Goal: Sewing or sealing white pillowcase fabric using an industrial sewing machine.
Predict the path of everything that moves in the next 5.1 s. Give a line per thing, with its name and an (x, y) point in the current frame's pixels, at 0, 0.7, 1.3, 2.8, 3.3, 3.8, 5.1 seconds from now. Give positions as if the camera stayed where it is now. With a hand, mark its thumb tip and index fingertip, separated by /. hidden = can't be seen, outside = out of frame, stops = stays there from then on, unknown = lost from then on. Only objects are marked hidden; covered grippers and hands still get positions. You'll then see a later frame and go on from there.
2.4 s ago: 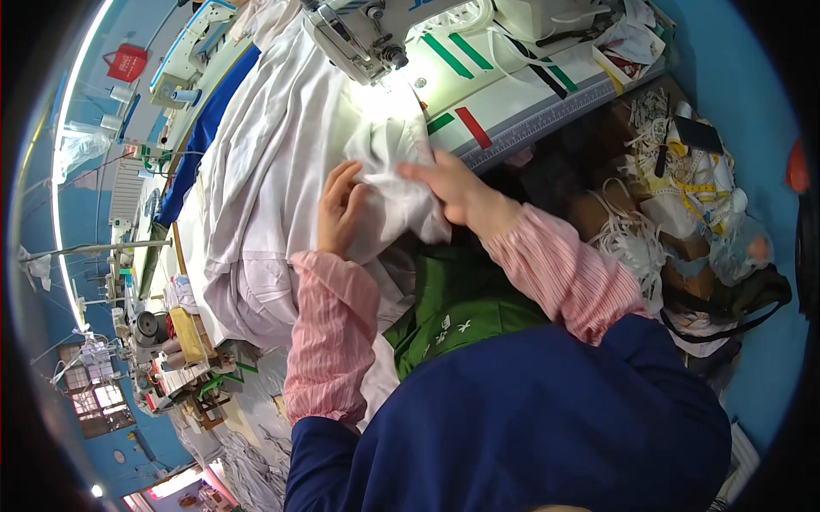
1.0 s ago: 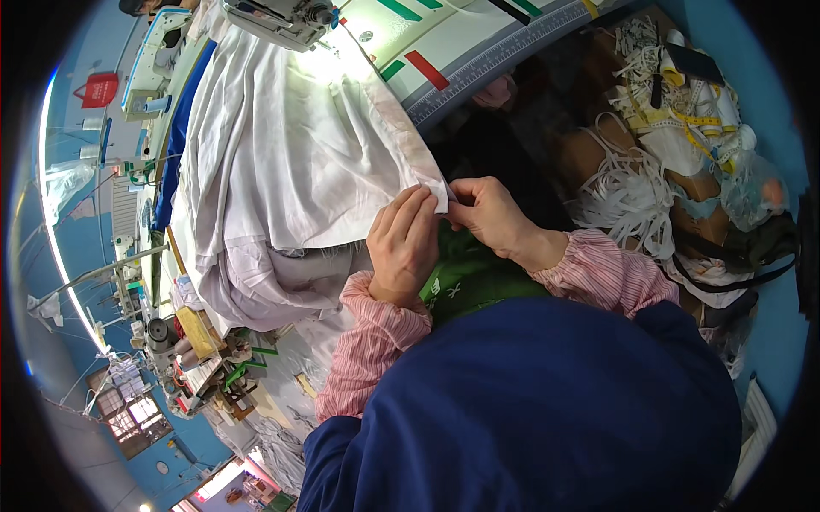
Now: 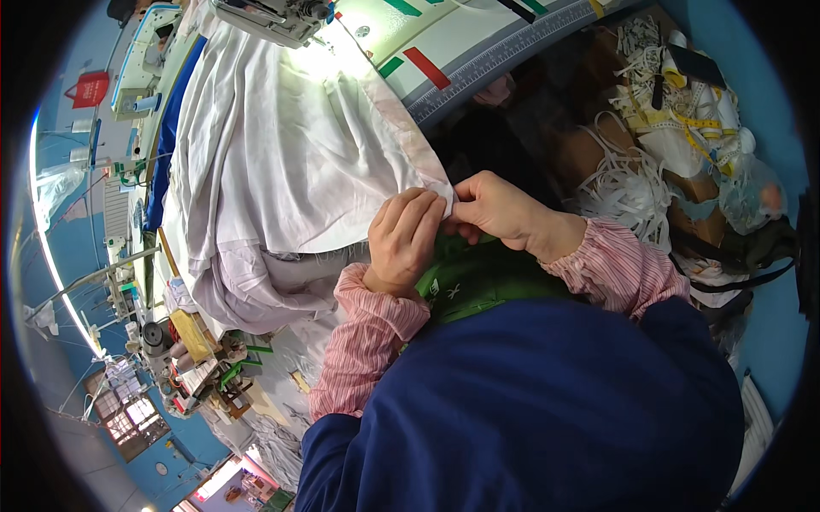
white pillowcase fabric: (307, 147) (282, 149) (270, 126) (237, 123) (253, 116) (256, 106) (250, 116)
left hand: (434, 221)/(438, 199) (415, 192)/(420, 168) (370, 109)/(362, 80) (338, 87)/(345, 71) (372, 99)/(365, 86) (360, 96)/(357, 91) (365, 106)/(365, 86)
right hand: (441, 213)/(438, 220) (442, 178)/(430, 170) (437, 158)/(426, 150) (379, 86)/(365, 85) (418, 85)/(404, 76) (393, 107)/(386, 88) (396, 114)/(382, 92)

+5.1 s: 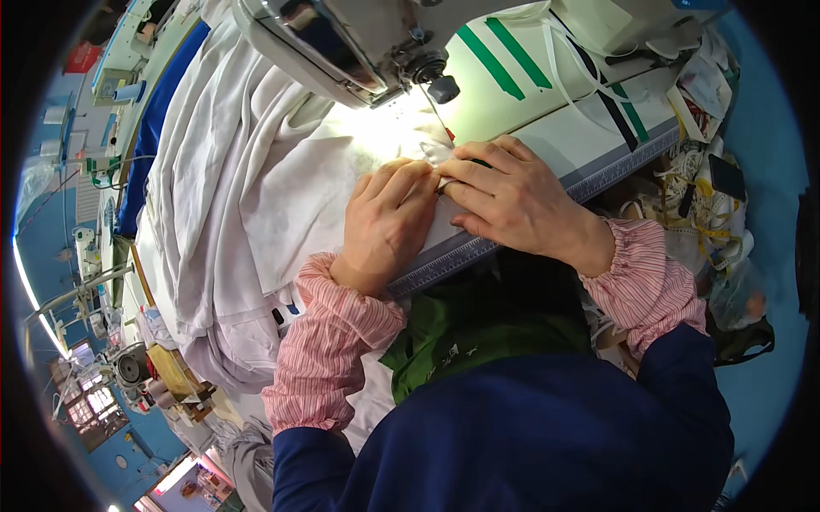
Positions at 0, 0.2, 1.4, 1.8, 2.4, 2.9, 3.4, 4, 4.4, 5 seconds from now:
white pillowcase fabric: (269, 179) (248, 175) (223, 159) (203, 150) (222, 195) (223, 185) (238, 150) (225, 223) (225, 223) (230, 153)
white ribbon strip: (553, 64) (553, 64) (553, 64) (553, 64) (553, 64) (553, 64) (553, 64) (540, 83) (519, 171) (415, 96)
left hand: (427, 197)/(434, 173) (422, 176)/(428, 153) (378, 126)/(375, 117) (355, 131)/(360, 121) (415, 177)/(386, 180) (380, 159)/(387, 128) (380, 162)/(385, 132) (508, 175)/(543, 148) (489, 198)/(487, 191) (368, 128)/(355, 139)
right hand: (464, 217)/(455, 189) (455, 194)/(447, 168) (429, 138)/(424, 114) (405, 184)/(394, 161) (491, 228)/(482, 217) (456, 265)/(440, 237) (458, 270)/(438, 239) (561, 162)/(567, 161) (570, 170)/(573, 175) (465, 73)/(468, 74)

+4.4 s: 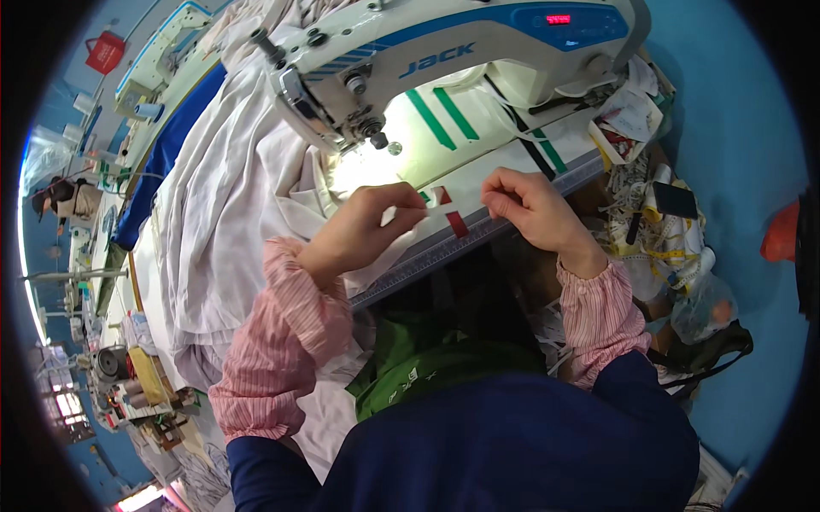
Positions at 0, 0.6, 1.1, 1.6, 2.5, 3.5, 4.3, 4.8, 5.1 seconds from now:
white pillowcase fabric: (237, 198) (242, 176) (244, 173) (245, 170) (237, 178) (236, 176) (249, 238) (236, 252) (217, 316)
white ribbon strip: (455, 207) (383, 152) (411, 142) (420, 135) (420, 123) hidden hidden hidden hidden
left hand: (420, 221)/(420, 217) (342, 175)/(332, 183) unknown
right hand: (487, 198)/(491, 203) (418, 132)/(420, 133) (394, 178)/(405, 153) (413, 159)/(415, 135) (385, 168)/(387, 157) (390, 145)/(400, 139) (396, 317)/(392, 307) (361, 358)/(355, 348) (328, 345)/(322, 328)

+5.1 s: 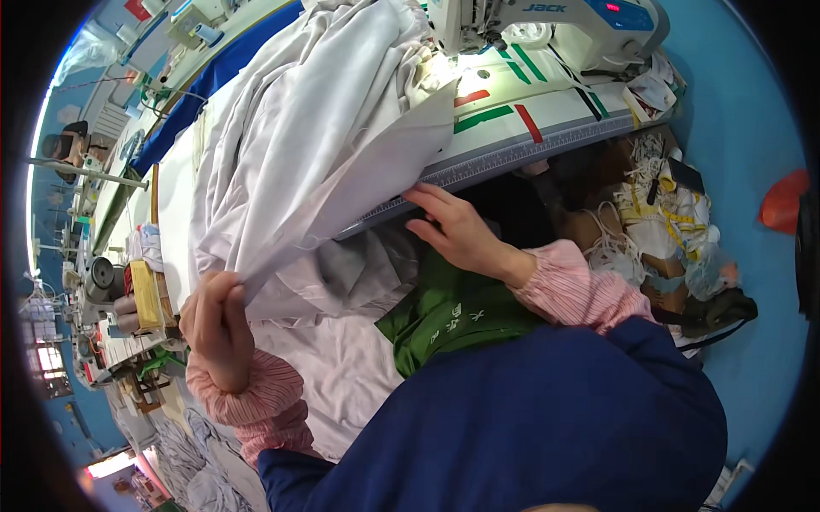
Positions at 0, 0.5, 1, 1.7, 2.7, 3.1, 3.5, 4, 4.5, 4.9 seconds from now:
white pillowcase fabric: (320, 141) (295, 149) (365, 164) (369, 113) (347, 88) (302, 98) (340, 165) (321, 184) (331, 172) (342, 173)
left hand: (224, 285)/(225, 285) (214, 262)/(213, 271) (393, 344)/(380, 341) (458, 130)/(459, 109) (424, 90)/(417, 88) (398, 58)/(396, 46) (382, 228)/(377, 207) (344, 250)/(347, 237) (322, 240)/(323, 231) (306, 226)/(309, 217)
right hand: (412, 219)/(409, 199) (362, 165)/(364, 151) (495, 241)/(485, 233) (517, 227)/(513, 218) (479, 122)/(472, 114) (470, 97)/(462, 92) (505, 200)/(496, 180) (393, 274)/(395, 271) (372, 292)/(348, 280) (426, 303)/(427, 295)

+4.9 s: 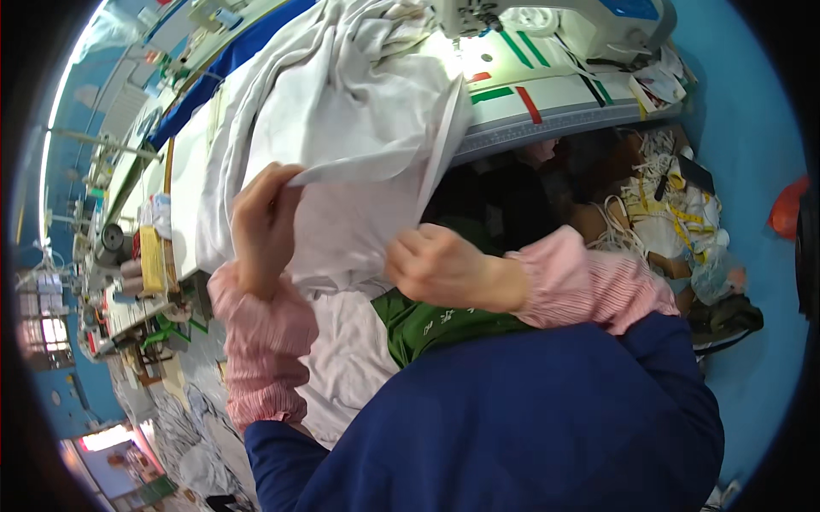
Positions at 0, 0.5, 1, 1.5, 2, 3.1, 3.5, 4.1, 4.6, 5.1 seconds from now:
white pillowcase fabric: (340, 141) (389, 142) (386, 113) (347, 136) (367, 99) (373, 78) (356, 70) (380, 103) (360, 128) (393, 166)
left hand: (299, 182)/(302, 174) (481, 321)/(480, 311) (472, 274)/(483, 248) (369, 177)/(365, 154) (485, 125)/(489, 106) (453, 112)/(459, 93) (437, 82)/(435, 68) (409, 58)/(409, 42) (342, 126)/(334, 111) (474, 272)/(498, 262)
right hand: (413, 271)/(415, 264) (515, 265)/(513, 260) (497, 165)/(508, 153) (488, 250)/(498, 240) (527, 275)/(529, 272) (507, 170)/(507, 158) (493, 124)/(495, 113) (491, 86)/(487, 81) (410, 271)/(397, 252) (508, 309)/(493, 308)

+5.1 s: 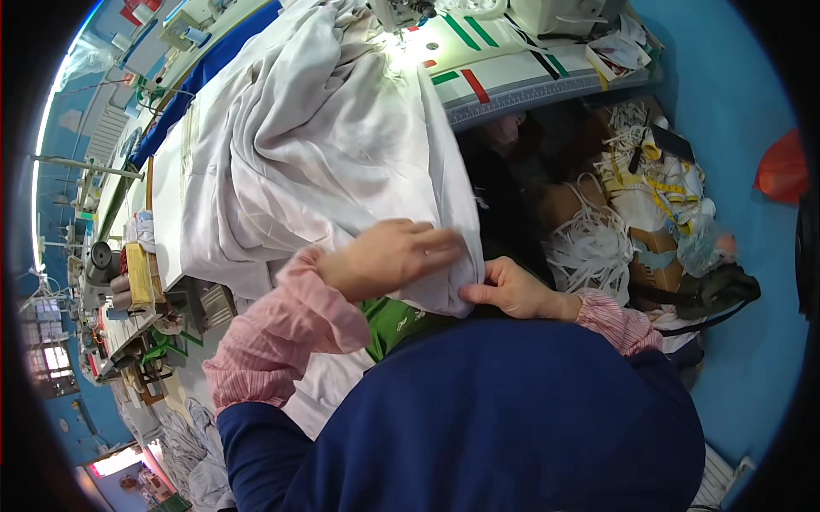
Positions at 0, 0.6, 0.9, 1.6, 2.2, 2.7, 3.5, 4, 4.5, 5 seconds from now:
white pillowcase fabric: (333, 160) (357, 153) (358, 136) (330, 100) (359, 108) (361, 104) (362, 136) (318, 177) (311, 182) (319, 186)
left hand: (423, 256)/(446, 244) (470, 277)/(482, 265) (478, 279)/(484, 267) (414, 112)/(415, 90) (394, 71)/(387, 58) (375, 38)/(369, 36) (368, 39)/(364, 39) (381, 231)/(370, 225) (424, 300)/(431, 294) (410, 287)/(412, 285)
right hand: (464, 293)/(450, 294) (484, 277)/(465, 275) (499, 282)/(488, 274) (485, 208)/(468, 197) (463, 138)/(443, 129) (431, 93)/(418, 87) (456, 127)/(436, 116) (413, 242)/(413, 240) (370, 255)/(365, 250) (461, 233)/(459, 223)

